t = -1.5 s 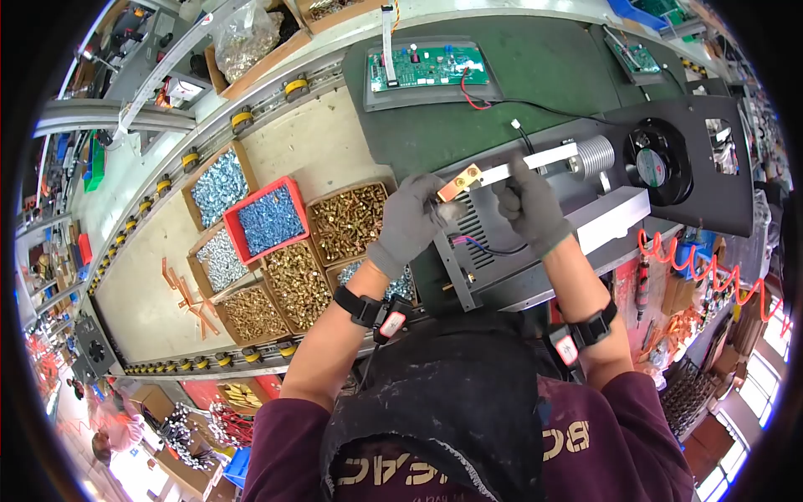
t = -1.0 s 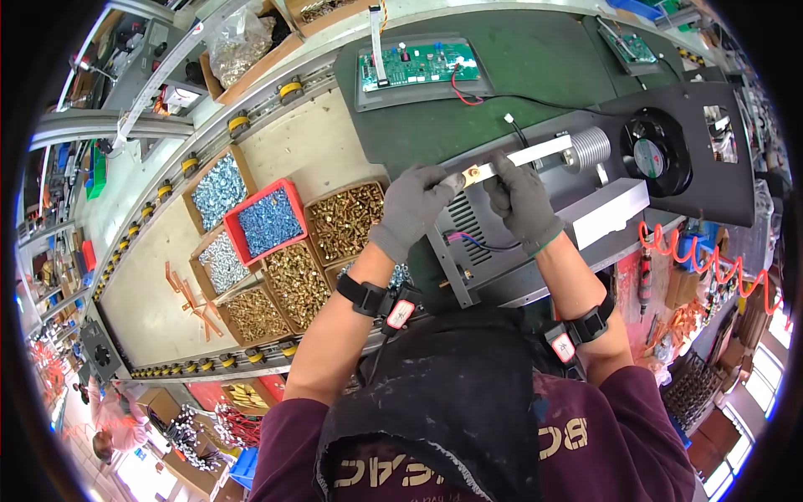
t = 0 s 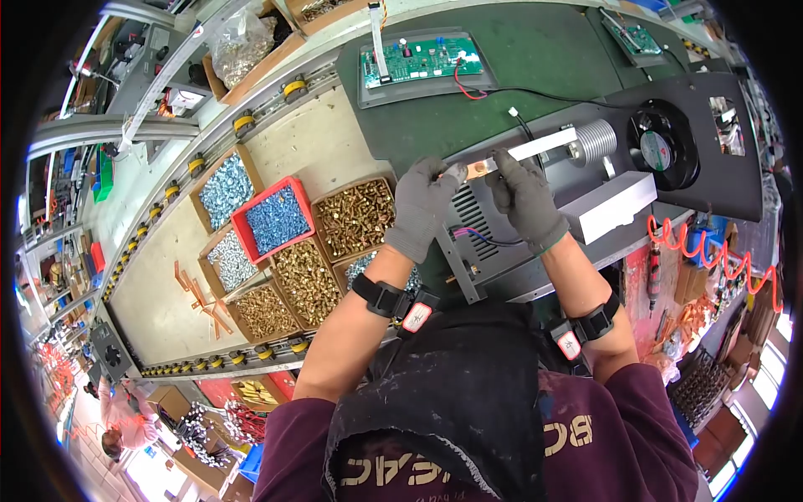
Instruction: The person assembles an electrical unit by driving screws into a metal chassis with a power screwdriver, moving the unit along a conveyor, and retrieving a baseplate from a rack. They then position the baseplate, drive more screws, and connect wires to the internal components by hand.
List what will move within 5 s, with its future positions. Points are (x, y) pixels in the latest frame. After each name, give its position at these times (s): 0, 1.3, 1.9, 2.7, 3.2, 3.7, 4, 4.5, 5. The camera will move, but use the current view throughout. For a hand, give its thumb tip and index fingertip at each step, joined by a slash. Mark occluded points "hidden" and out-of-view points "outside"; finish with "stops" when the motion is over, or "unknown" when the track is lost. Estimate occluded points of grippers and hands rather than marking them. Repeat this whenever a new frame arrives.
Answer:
metal bar with copper end: (517, 153) (524, 150) (510, 154) (468, 168) (488, 164) stops
red pneumatic screwdriver: (654, 271) (653, 263) (668, 207) (516, 145) (524, 144) (528, 149) (529, 157) (533, 147) (535, 141)
left hand: (454, 170)/(449, 173) (459, 174)/(463, 188) (447, 182)/(453, 179) (447, 181)/(451, 178) (393, 287)/(383, 281) (384, 296)/(378, 281) (392, 283)/(391, 279) (395, 285)/(389, 273) (421, 285)/(422, 273)
right hand: (500, 156)/(494, 173) (648, 268)/(663, 258) (686, 245)/(678, 179) (460, 163)/(453, 120) (478, 151)/(468, 112) (486, 166)/(464, 118) (488, 168)/(472, 119) (499, 155)/(476, 112) (498, 149)/(483, 107)

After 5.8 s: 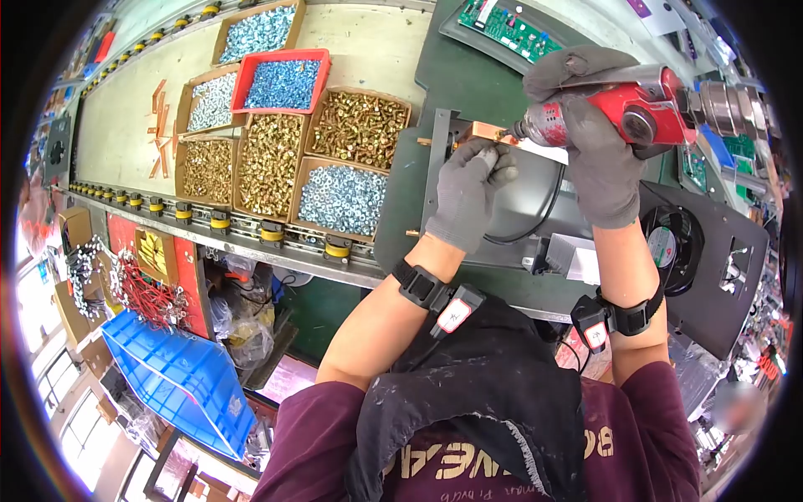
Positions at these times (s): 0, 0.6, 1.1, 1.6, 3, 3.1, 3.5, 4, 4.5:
red pneumatic screwdriver: (615, 117) (607, 119) (631, 116) (644, 146) (631, 135) stops
left hand: (489, 151)/(498, 142) (478, 169)/(496, 145) (486, 169)/(497, 157) (496, 162)/(505, 159) (500, 160)/(512, 151) (500, 159)/(512, 150) (501, 156)/(510, 148) (504, 167)/(513, 156) (499, 179)/(509, 165)
right hand: (572, 107)/(571, 62) (550, 106)/(560, 76) (585, 106)/(578, 68) (597, 119)/(610, 91) (570, 113)/(586, 94) (569, 114)/(588, 96) (580, 109)/(588, 79) (577, 112)/(589, 86) (568, 108)/(583, 97)

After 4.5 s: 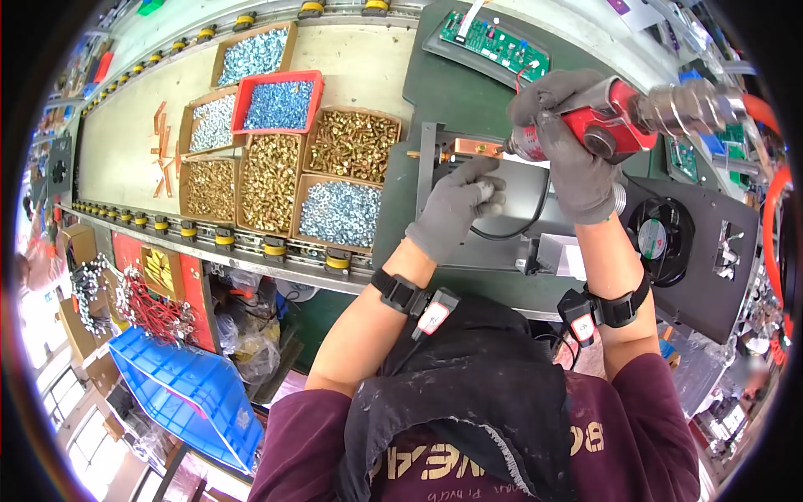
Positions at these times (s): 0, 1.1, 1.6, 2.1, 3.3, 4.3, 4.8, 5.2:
dark metal chassis with fan: (552, 220) (552, 220) (552, 220) (552, 220) (552, 220) (552, 220) (515, 201) (489, 194)
red pneumatic screwdriver: (590, 128) (597, 359) hidden hidden hidden hidden hidden hidden
left hand: (484, 185)/(494, 171) (452, 162)/(440, 132) (460, 166)/(432, 122) (469, 161)/(441, 108) (471, 145)/(446, 121) (449, 165)/(439, 136) (340, 161)/(315, 128) (270, 126)/(257, 117)
right hand: (531, 112)/(542, 100) (593, 356)/(607, 353) unknown

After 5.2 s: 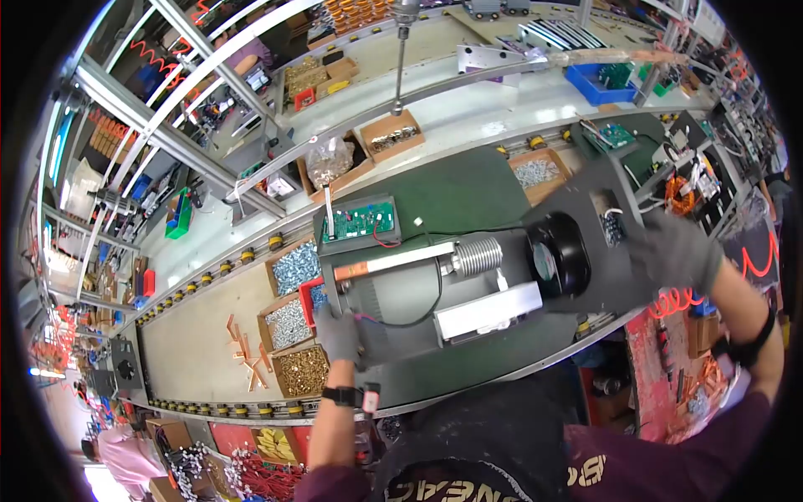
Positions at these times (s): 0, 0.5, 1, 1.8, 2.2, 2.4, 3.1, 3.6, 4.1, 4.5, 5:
dark metal chassis with fan: (483, 282) (484, 266) (500, 251) (502, 244) (499, 256) (497, 278) stops
left hand: (346, 308)/(335, 305) (419, 150)/(423, 136) (460, 216)/(458, 209) (484, 363)/(484, 343) (494, 371)/(490, 355) (485, 371)/(477, 357) unknown
right hand: (644, 269)/(644, 265) (581, 425)/(585, 425) (541, 358)/(546, 336) (559, 297)/(546, 293) (597, 271)/(594, 261) (553, 291)/(541, 277) unknown

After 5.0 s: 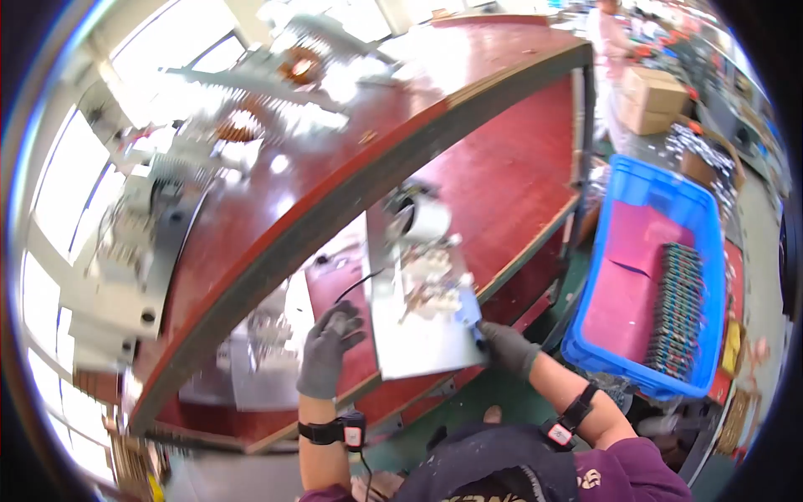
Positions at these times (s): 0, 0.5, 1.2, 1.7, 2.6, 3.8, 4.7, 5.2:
silver baseplate with components: (424, 289) (424, 308) hidden hidden hidden hidden hidden hidden
left hand: (345, 318)/(353, 305) (358, 280)/(368, 285) unknown
right hand: (475, 325)/(465, 333) (481, 346)/(475, 348) outside/(667, 479) unknown

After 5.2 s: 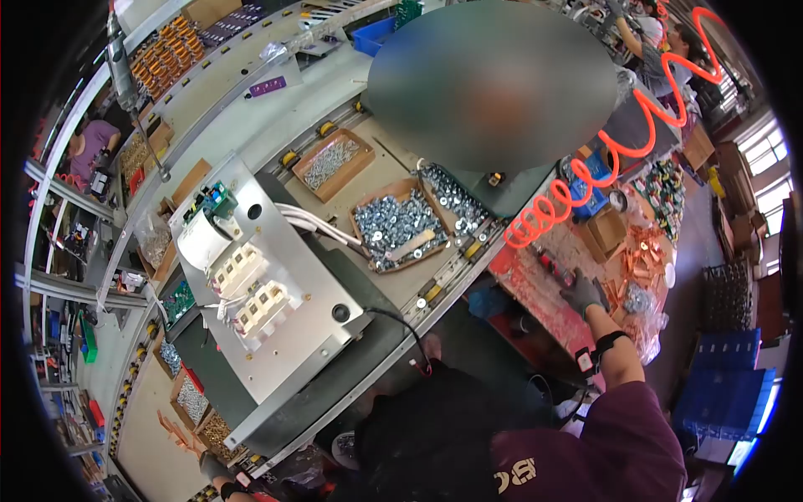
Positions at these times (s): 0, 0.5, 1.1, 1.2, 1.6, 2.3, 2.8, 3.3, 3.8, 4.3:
dark metal chassis with fan: (295, 383) (295, 383) (295, 383) (295, 383) (295, 383) (295, 383) (295, 383) (278, 382) (276, 385) (272, 392)
red pneumatic screwdriver: (560, 272) (544, 263) (328, 452) (283, 474) (275, 499) (313, 501) (318, 499) (314, 489) (310, 486) (307, 485)
small brass screw: hidden hidden hidden (223, 438) (251, 449) (279, 437) (284, 431) (278, 416) stops
left hand: (206, 451)/(209, 450) (219, 477)/(217, 473) (216, 442)/(222, 441) (211, 435)/(222, 435) (239, 439)/(254, 446) (268, 429)/(283, 430) (259, 419)/(284, 417) (267, 395)/(268, 396) (267, 399)/(269, 400) (262, 401)/(269, 402)
right hand: (566, 291)/(575, 267) (545, 287)/(538, 280) (346, 458)/(341, 427) (306, 476)/(304, 448) (295, 498)/(301, 473) (323, 491)/(331, 474) (323, 496)/(331, 467) (320, 491)/(331, 457) stops

